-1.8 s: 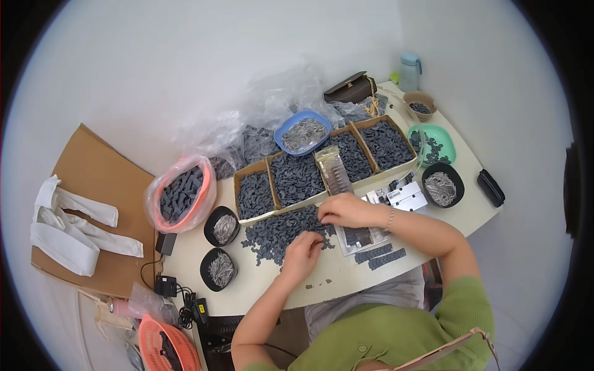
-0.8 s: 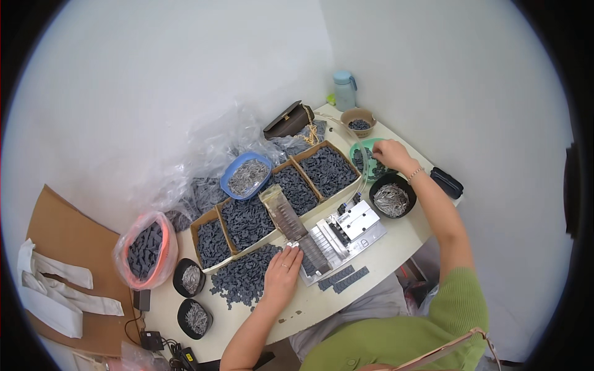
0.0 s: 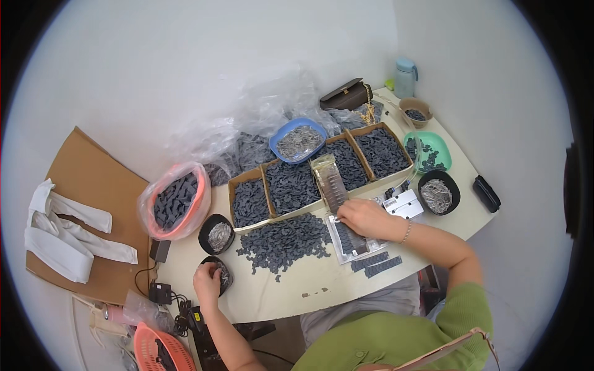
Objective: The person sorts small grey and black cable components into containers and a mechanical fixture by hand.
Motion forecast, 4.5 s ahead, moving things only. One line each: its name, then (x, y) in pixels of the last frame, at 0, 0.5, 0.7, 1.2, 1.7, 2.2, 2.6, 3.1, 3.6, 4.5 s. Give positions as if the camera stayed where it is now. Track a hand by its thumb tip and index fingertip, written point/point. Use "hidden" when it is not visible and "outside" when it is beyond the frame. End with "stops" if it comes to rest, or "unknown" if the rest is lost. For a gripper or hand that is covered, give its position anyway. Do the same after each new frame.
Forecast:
left hand: (218, 272)/(214, 269) (219, 269)/(215, 269) (215, 270)/(211, 269) (212, 277)/(209, 277) (324, 259)/(326, 256) (352, 253)/(357, 247) (260, 235)/(257, 225) (218, 238)/(217, 233) (213, 233)/(211, 233) (348, 247)/(354, 240)
right hand: (344, 221)/(344, 217) (365, 221)/(356, 212) (422, 188)/(421, 180) (438, 190)/(438, 187) (362, 244)/(355, 240) (374, 250)/(364, 241) (373, 259)/(365, 245) (372, 254)/(362, 239) (314, 148)/(316, 143) (315, 138)/(317, 136)

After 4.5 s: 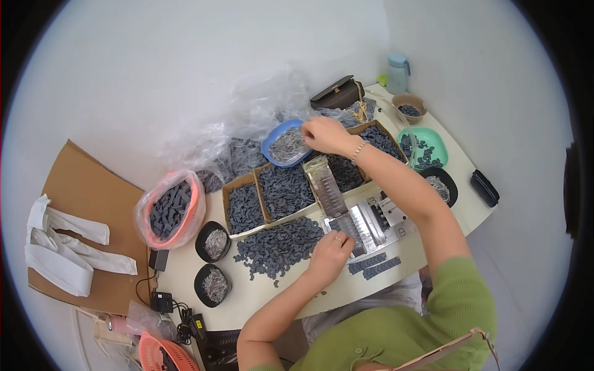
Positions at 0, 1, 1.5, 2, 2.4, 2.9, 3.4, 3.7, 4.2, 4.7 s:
left hand: (346, 248)/(351, 241) (337, 246)/(332, 228) (344, 246)/(336, 222) (351, 255)/(344, 230) (342, 246)/(343, 229) (343, 244)/(343, 218) (339, 248)/(344, 222) (344, 247)/(344, 221) (347, 251)/(347, 227) (345, 245)/(339, 228)
right hand: (307, 139)/(309, 136) (357, 228)/(346, 217) (361, 235)/(351, 222) (360, 232)/(347, 219) (363, 243)/(353, 226) (363, 246)/(353, 233) (357, 241)/(355, 232) (356, 246)/(354, 238) (368, 259)/(357, 251) (366, 211)/(353, 203)

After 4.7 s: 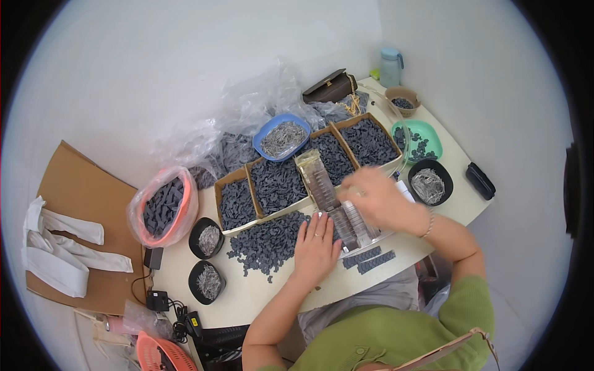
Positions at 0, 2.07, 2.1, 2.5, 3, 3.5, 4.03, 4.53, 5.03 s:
left hand: (336, 240)/(330, 223) (339, 251)/(340, 239) (339, 255)/(341, 241) (339, 254)/(338, 237) (337, 246)/(337, 234) (334, 245)/(335, 235) (337, 254)/(332, 239) (337, 250)/(335, 241) (337, 245)/(336, 235)
right hand: (355, 205)/(343, 197) (350, 231)/(350, 226) (352, 232)/(351, 227) (354, 233)/(352, 229) (353, 231)/(355, 229) (352, 234)/(354, 231) (358, 231)/(357, 224) (358, 238)/(356, 233) (356, 238)/(352, 231)

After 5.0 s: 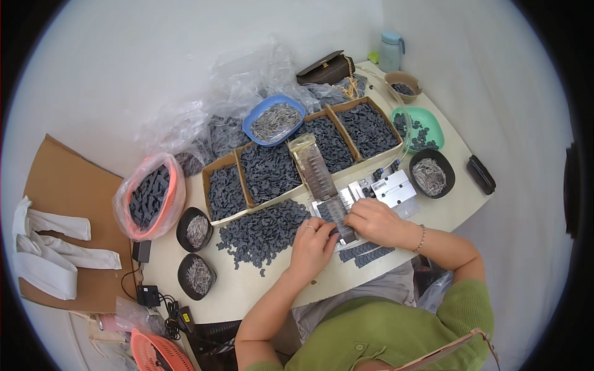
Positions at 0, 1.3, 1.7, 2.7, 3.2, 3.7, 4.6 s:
left hand: (335, 236)/(334, 225) (332, 239)/(331, 229) (332, 239)/(332, 230) (204, 260)/(205, 262) (196, 256)/(200, 258) (191, 263)/(178, 254) (349, 254)/(344, 230)
right hand: (356, 228)/(352, 222) (347, 228)/(347, 223) (347, 221)/(347, 215) (529, 203)/(496, 237) (558, 249)/(537, 268) unknown

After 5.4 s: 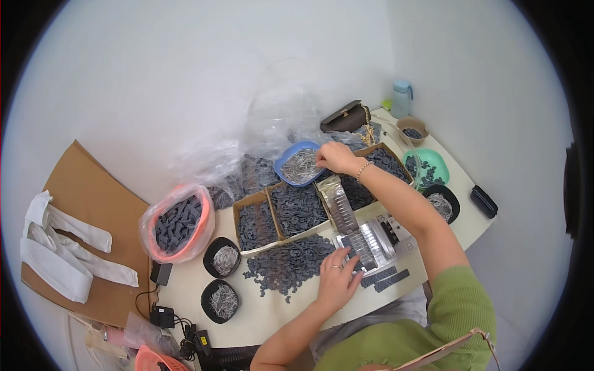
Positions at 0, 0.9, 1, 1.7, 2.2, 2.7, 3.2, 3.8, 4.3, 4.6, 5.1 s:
hinged brownish fixture lid: (338, 205) (338, 205) (338, 205) (360, 248) (359, 247) (342, 204) stops
strip of grey links: (351, 252) (351, 252) (351, 252) hidden hidden (349, 252) (301, 221) hidden hidden hidden hidden
left hand: (361, 274)/(358, 256) (354, 271)/(351, 254) (358, 270)/(355, 253) (332, 264)/(324, 250) (329, 263)/(322, 250) (354, 273)/(351, 264) (286, 222)/(283, 223) (248, 224)/(247, 223) (352, 270)/(351, 266) (356, 275)/(354, 270) (293, 211)/(292, 206)
right hand: (320, 166)/(320, 164) (365, 248)/(365, 244) (359, 231)/(358, 225) (371, 271)/(363, 267) (373, 283)/(364, 278) (342, 205)/(334, 182) (380, 178)/(375, 175) (377, 187)/(374, 183) (364, 247)/(359, 242) (363, 263)/(358, 257) (369, 272)/(362, 267)

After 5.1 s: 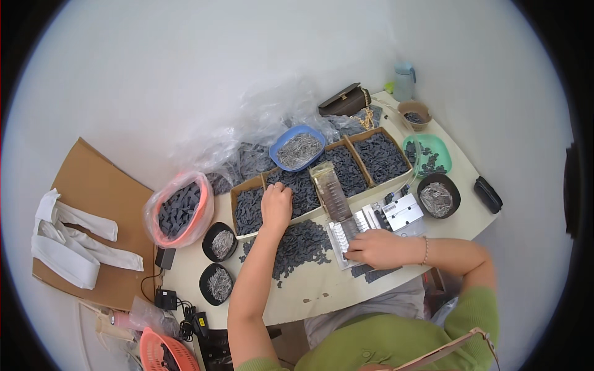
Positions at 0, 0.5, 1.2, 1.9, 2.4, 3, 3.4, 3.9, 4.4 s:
left hand: (290, 196)/(289, 191) (340, 245)/(338, 239) (322, 252)/(324, 246) (321, 244)/(320, 239) (343, 250)/(347, 240) (354, 258)/(351, 252) (344, 247)/(343, 243) (325, 245)/(327, 237) (301, 229)/(304, 225)
right hand: (362, 261)/(355, 255) (352, 171)/(353, 172) (358, 259)/(352, 251) (326, 235)/(327, 234) (332, 228)/(325, 224) (319, 232)/(319, 228) (349, 230)/(346, 226) (355, 249)/(350, 243) (325, 229)/(325, 226)

